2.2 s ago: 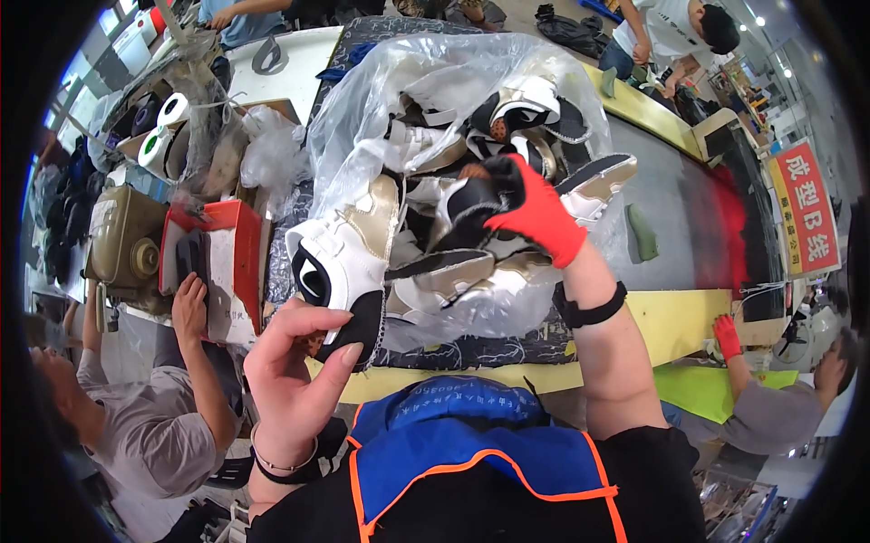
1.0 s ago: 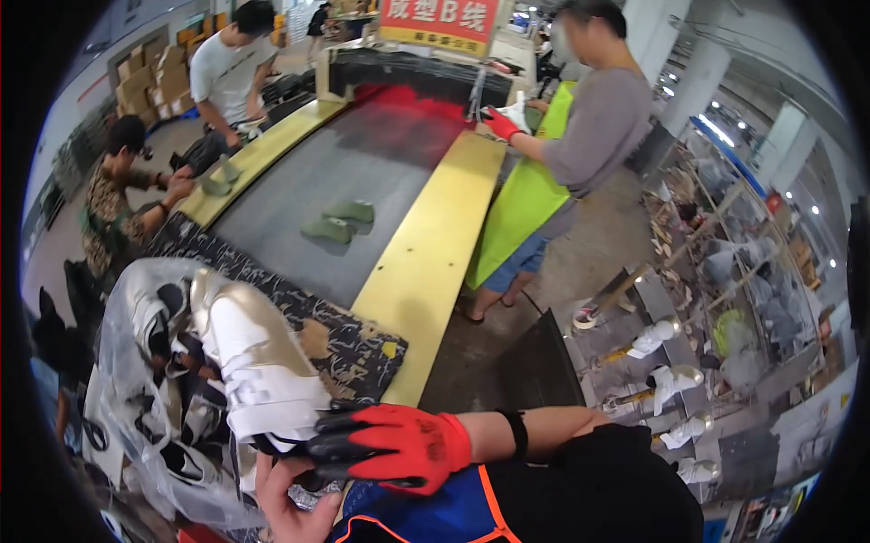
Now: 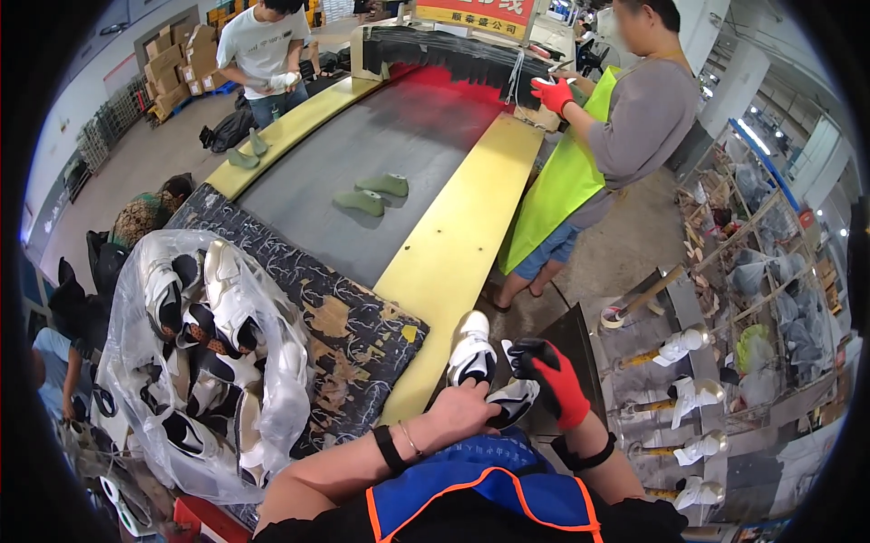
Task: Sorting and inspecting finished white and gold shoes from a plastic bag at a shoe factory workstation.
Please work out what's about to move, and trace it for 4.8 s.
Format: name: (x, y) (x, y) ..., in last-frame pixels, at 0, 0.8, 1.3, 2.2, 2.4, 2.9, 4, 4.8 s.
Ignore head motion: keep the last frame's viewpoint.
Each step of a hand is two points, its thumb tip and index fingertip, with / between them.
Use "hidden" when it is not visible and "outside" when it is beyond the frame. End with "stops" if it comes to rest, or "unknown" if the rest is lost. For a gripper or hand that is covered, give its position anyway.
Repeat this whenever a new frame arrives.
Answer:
white and gold shoe: (472, 350) (422, 338) (366, 353) (357, 355) (357, 355) (357, 355) (358, 353) (449, 356)
white and gold shoe: (514, 394) (472, 344) (431, 332) (483, 343) (489, 346) (478, 363) (486, 370) (471, 390)
left hand: (493, 433)/(490, 414) (479, 397)/(463, 382) (392, 391)/(408, 369) (475, 317)/(471, 309) (487, 313)/(481, 314) (472, 319)/(470, 320) (387, 406)/(380, 392) (430, 409)/(437, 409)
right hand: (529, 359)/(522, 347) (468, 371)/(474, 318) (451, 334)/(456, 312) (493, 327)/(504, 297) (510, 328)/(521, 303) (497, 327)/(498, 302) (499, 362)/(499, 349) (490, 380)/(485, 370)

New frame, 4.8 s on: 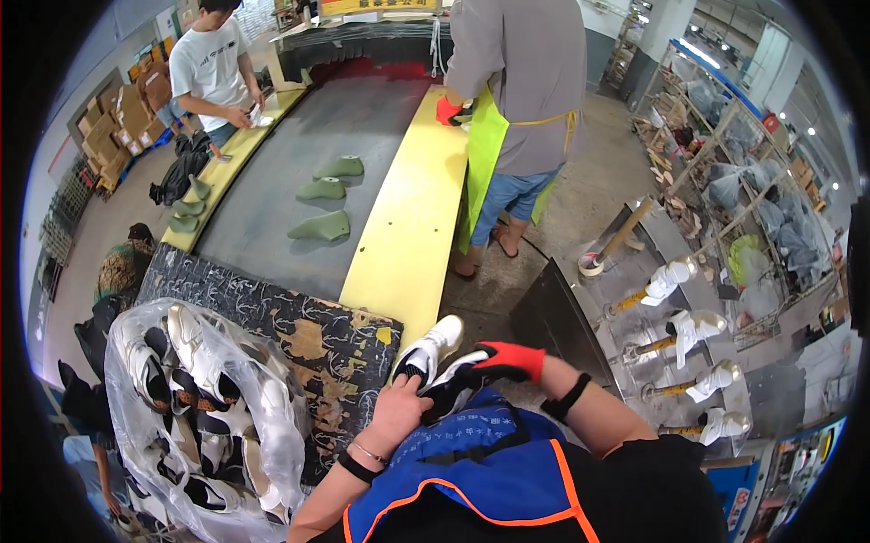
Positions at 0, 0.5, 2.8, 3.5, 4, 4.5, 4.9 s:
white and gold shoe: (428, 350) hidden (377, 328) (308, 379) (318, 378) (325, 382) (453, 329)
white and gold shoe: (458, 379) (481, 379) hidden (356, 360) (360, 361) (364, 355) (511, 349)
white and gold shoe: (716, 381) (716, 381) (715, 390) (618, 228) (305, 214) (335, 226) (335, 226)
white and gold shoe: (723, 425) (723, 425) (692, 431) (633, 364) (374, 258) hidden hidden
left hand: (422, 408)/(430, 406) (470, 410)/(470, 403) (435, 362)/(416, 343) (377, 397)/(355, 399) (386, 394)/(364, 401) (397, 396)/(378, 389) (472, 405)/(472, 390)
right hand: (475, 364)/(468, 355) (492, 374)/(490, 355) (733, 399)/(750, 405) (673, 307)/(692, 281) (359, 195)/(362, 193) (418, 330)/(416, 335) (513, 351)/(509, 343)

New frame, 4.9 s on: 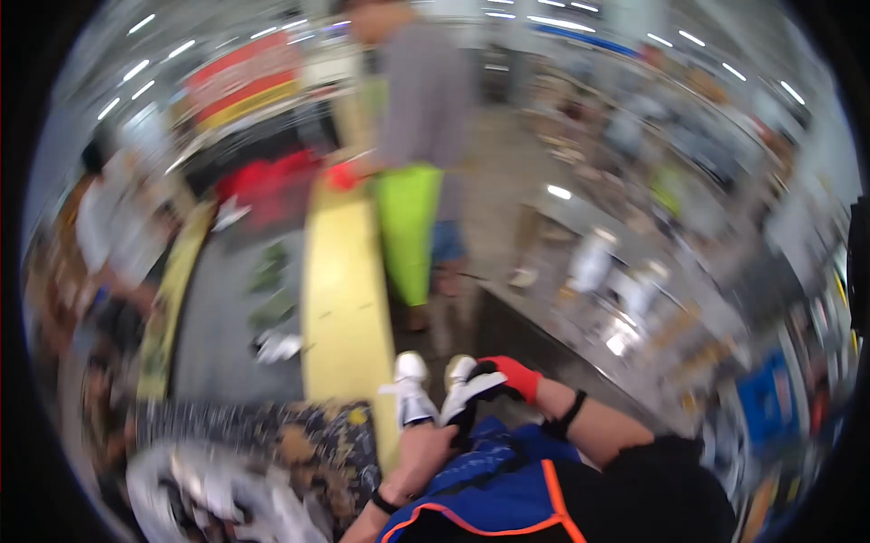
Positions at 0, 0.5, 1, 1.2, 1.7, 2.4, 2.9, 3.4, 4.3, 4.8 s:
white and gold shoe: (412, 388) (399, 409) (373, 415) (377, 411) (433, 392) (454, 404) (451, 402) (456, 389) (719, 289) (687, 325)
white and gold shoe: (465, 387) (778, 336) (720, 349) (720, 344) (716, 348) (708, 347) (705, 350) (720, 351) stops
left hand: (458, 446)/(453, 433) (427, 451)/(424, 437) (400, 440)/(391, 419) (397, 436)/(387, 413) (431, 435)/(437, 415) (461, 444)/(455, 426) (456, 442)/(452, 422) (460, 445)/(464, 431) (458, 434)/(468, 423) (428, 448)/(422, 436)
right hand: (471, 386)/(465, 380) (753, 352)/(771, 344) (704, 352)/(712, 341) (707, 353)/(714, 338) (650, 360)/(676, 343) (687, 355)/(705, 364) (707, 371)/(695, 364) (696, 371)/(691, 376) (697, 316)/(719, 302) (576, 330)/(586, 308)

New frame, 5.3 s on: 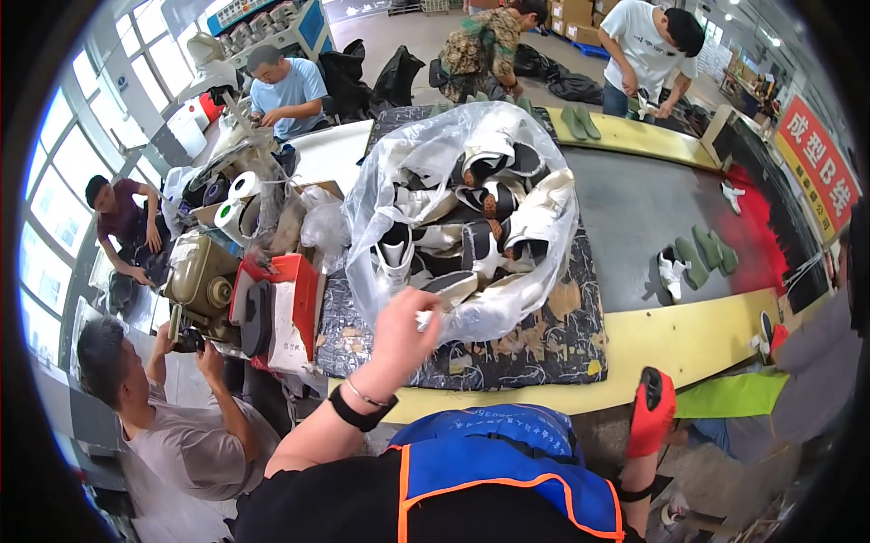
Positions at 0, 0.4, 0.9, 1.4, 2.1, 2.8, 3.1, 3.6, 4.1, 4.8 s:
white and gold shoe: (393, 255) (402, 235) (468, 268) (447, 257) (342, 260) (361, 255) (346, 274) (369, 266) (371, 242) (375, 226)
white and gold shoe: (446, 291) (446, 291) (446, 291) (446, 291) (446, 291) (450, 326) (430, 290) (447, 298) (413, 314) (452, 308)
white and gold shoe: (478, 250) (478, 250) (478, 250) (478, 250) (478, 250) (478, 250) (478, 250) (478, 250) (478, 250) (483, 227)
left hand: (436, 314)/(436, 304) (427, 238)/(417, 228) (460, 294)/(443, 268) (471, 334)/(466, 294) (336, 296)/(317, 266) (340, 307)/(342, 269) (356, 316)/(366, 315) (347, 324)/(359, 319) (358, 286)/(367, 284) (373, 275)/(380, 271)
right hand: (645, 382)/(649, 372) (557, 362)/(564, 339) (550, 373)/(553, 353) (473, 317)/(477, 281) (467, 294)/(445, 258) (485, 344)/(468, 298) (460, 290)/(449, 259) (448, 295)/(452, 260) (408, 316)/(397, 285) (493, 257)/(491, 223)

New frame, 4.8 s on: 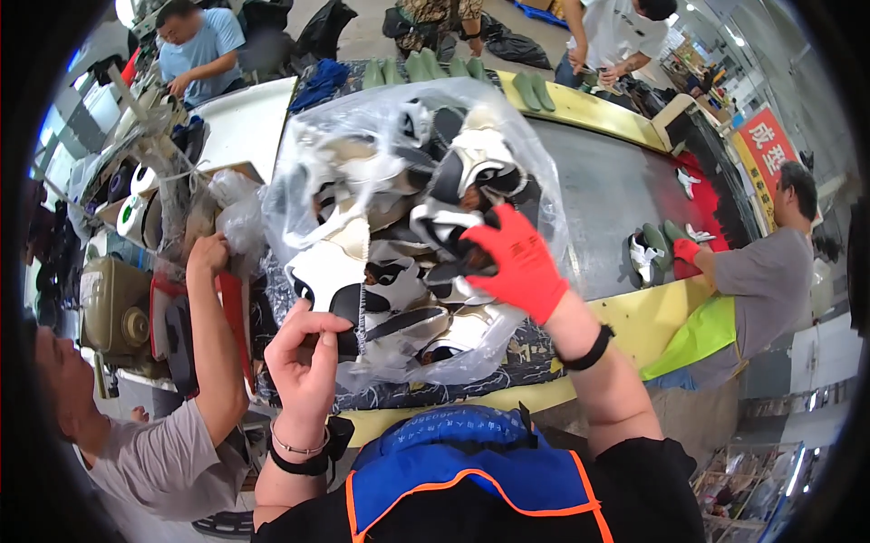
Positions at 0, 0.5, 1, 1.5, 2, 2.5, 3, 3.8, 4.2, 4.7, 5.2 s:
white and gold shoe: (330, 278) (329, 182) (351, 201) (349, 214) (354, 224) (349, 177) (355, 201) (351, 191) (373, 210) (356, 210) (226, 95)
white and gold shoe: (449, 231) (383, 196) hidden hidden hidden hidden hidden hidden hidden hidden hidden
white and gold shoe: (515, 233) (515, 233) (469, 199) (500, 194) (433, 256) (464, 249) stops
white and gold shoe: hidden hidden (492, 148) (492, 148) (492, 148) (537, 184) (517, 156) (515, 215) (511, 199) hidden hidden
large clear plastic bag: (412, 231) (412, 231) (412, 231) (412, 231) (412, 231) (412, 231) (412, 231) (412, 231) (412, 231) (412, 231) (402, 247)
left hand: (329, 333)/(340, 328) (337, 253)/(347, 246) (374, 282)/(385, 268) (378, 296)/(394, 285) (403, 322)/(415, 301) (398, 250)/(410, 229) (406, 278)/(423, 255) (394, 253)/(414, 231) (409, 284)/(429, 262) (372, 294)/(392, 281) (249, 152)/(258, 137)
right hand: (470, 276)/(470, 236) (382, 260)/(383, 219) (467, 218)/(491, 200) (564, 142)/(550, 153) (429, 216)/(447, 216) (544, 196)/(549, 176) (537, 148)/(511, 142) (506, 233)/(530, 206) (502, 226)/(536, 198) (589, 218)/(586, 200) (520, 209)/(503, 210)

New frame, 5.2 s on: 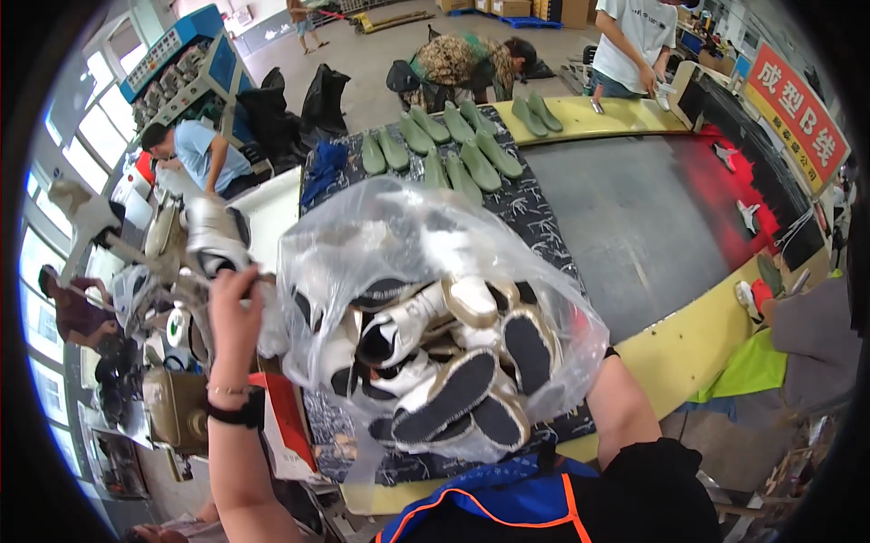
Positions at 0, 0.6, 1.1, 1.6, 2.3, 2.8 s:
white and gold shoe: (217, 238) (288, 248) (216, 286) (242, 323) (277, 367) (338, 410)
large clear plastic bag: (438, 319) (427, 341) (412, 314) (435, 292) (467, 289) (448, 288)
left hand: (255, 283)/(259, 268) (291, 271)/(291, 274) (228, 303)/(239, 312) (259, 242)/(260, 248) (315, 431)/(319, 411) (386, 430)/(359, 409)
right hand: (547, 257)/(531, 261) (546, 300)/(542, 288) (603, 196)/(589, 196) (586, 131)/(587, 131) (621, 294)/(615, 286) (554, 389)/(555, 371)

